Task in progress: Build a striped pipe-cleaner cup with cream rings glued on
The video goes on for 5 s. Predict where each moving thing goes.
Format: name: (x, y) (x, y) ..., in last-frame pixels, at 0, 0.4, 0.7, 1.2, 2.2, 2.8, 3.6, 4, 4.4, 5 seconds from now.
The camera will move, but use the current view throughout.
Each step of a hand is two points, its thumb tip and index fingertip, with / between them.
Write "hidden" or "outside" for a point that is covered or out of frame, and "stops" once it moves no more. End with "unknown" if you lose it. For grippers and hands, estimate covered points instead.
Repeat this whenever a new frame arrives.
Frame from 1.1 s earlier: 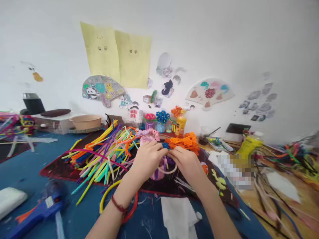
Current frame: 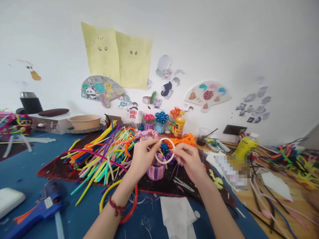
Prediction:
cream pipe cleaner: (165, 151) (168, 153) (169, 156) (165, 167) (168, 170) (168, 168) (165, 156) (170, 142) (167, 145) (160, 147)
left hand: (161, 142)/(163, 145) (166, 144)/(167, 149) (168, 146)/(170, 145) (172, 151)/(170, 156) (174, 154)/(171, 158) (170, 150)/(169, 155) (155, 140)/(156, 143) (175, 156)/(175, 156) (168, 151)/(170, 160) (155, 137)/(156, 143)
right hand: (172, 149)/(177, 156) (177, 154)/(181, 160) (178, 158)/(179, 161) (175, 163)/(177, 165) (180, 164)/(179, 168) (179, 163)/(179, 167) (179, 158)/(178, 160) (179, 154)/(180, 157) (180, 159)/(179, 159) (167, 146)/(163, 140)

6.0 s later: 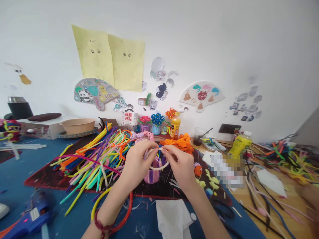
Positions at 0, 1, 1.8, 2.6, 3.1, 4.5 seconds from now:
cream pipe cleaner: (158, 161) (158, 165) (158, 166) (159, 164) (160, 168) (153, 161)
left hand: (156, 150)/(160, 152) (159, 151)/(158, 153) (159, 150)/(159, 153) (159, 152)/(160, 154) (160, 154)/(162, 156) (153, 149)/(154, 152)
right hand: (163, 151)/(161, 152) (163, 153)/(160, 157) (165, 154)/(164, 162) (164, 153)/(159, 155) (162, 153)/(167, 153) (160, 153)/(163, 159)

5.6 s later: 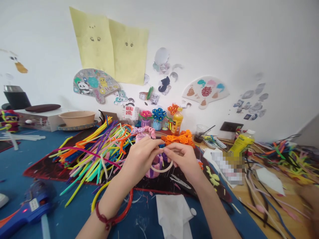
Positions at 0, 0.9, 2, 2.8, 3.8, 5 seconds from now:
cream pipe cleaner: (161, 161) (163, 158) (162, 161) (160, 159) (159, 161) (166, 176)
left hand: (162, 148)/(165, 146) (162, 146)/(163, 148) (162, 148)/(165, 151) (159, 145)/(159, 146) (159, 147)/(159, 151) (149, 136)/(148, 133)
right hand: (163, 149)/(163, 153) (169, 147)/(168, 147) (168, 149)/(166, 152) (169, 150)/(167, 155) (168, 152)/(169, 159) (174, 139)/(165, 152)

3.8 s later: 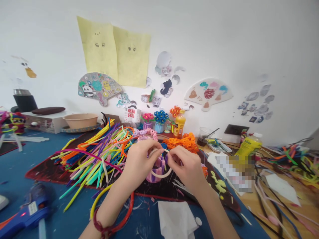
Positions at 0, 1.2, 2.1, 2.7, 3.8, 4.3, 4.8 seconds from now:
cream pipe cleaner: (161, 164) (169, 181) (165, 161) (167, 163) (167, 162) (164, 160) (168, 153)
left hand: (161, 150)/(161, 153) (151, 138)/(150, 135) (156, 145)/(160, 143) (163, 150)/(166, 149) (163, 150)/(165, 148) (161, 147)/(160, 149) (157, 143)/(154, 150)
right hand: (171, 155)/(171, 163) (176, 142)/(167, 155) (172, 147)/(170, 146) (172, 148)/(170, 149) (171, 149)/(170, 153) (173, 150)/(171, 154) (180, 147)/(181, 157)

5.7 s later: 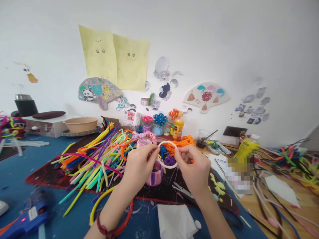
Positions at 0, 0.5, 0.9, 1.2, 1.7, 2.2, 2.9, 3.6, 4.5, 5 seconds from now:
cream pipe cleaner: (168, 155) (170, 155) (169, 153) (168, 158) (169, 159) (167, 159) (166, 166) (162, 167) (157, 161) (151, 180)
left hand: (157, 150)/(159, 152) (160, 152)/(162, 155) (156, 147)/(153, 157) (158, 150)/(157, 158) (160, 152)/(159, 162) (160, 151)/(156, 162) (162, 153)/(164, 156) (154, 144)/(154, 144) (138, 138)/(135, 138) (107, 174)/(106, 165)
right hand: (178, 150)/(179, 158) (179, 148)/(179, 155) (179, 147)/(179, 151) (176, 148)/(175, 153) (174, 149)/(174, 155) (172, 150)/(173, 156) (170, 153)/(168, 155) (170, 151)/(169, 150) (170, 154)/(164, 155) (172, 152)/(167, 155)

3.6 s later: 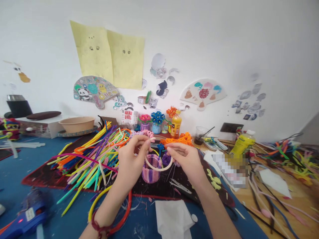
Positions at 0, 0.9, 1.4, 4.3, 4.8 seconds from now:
cream pipe cleaner: (159, 165) (153, 160) (148, 178) (134, 236) (136, 236)
left hand: (150, 142)/(150, 143) (134, 137)/(131, 137) (103, 174)/(103, 164) unknown
right hand: (167, 149)/(165, 147) (166, 152)/(161, 153) (168, 150)/(163, 153) (126, 197)/(123, 208) (126, 198)/(124, 212)

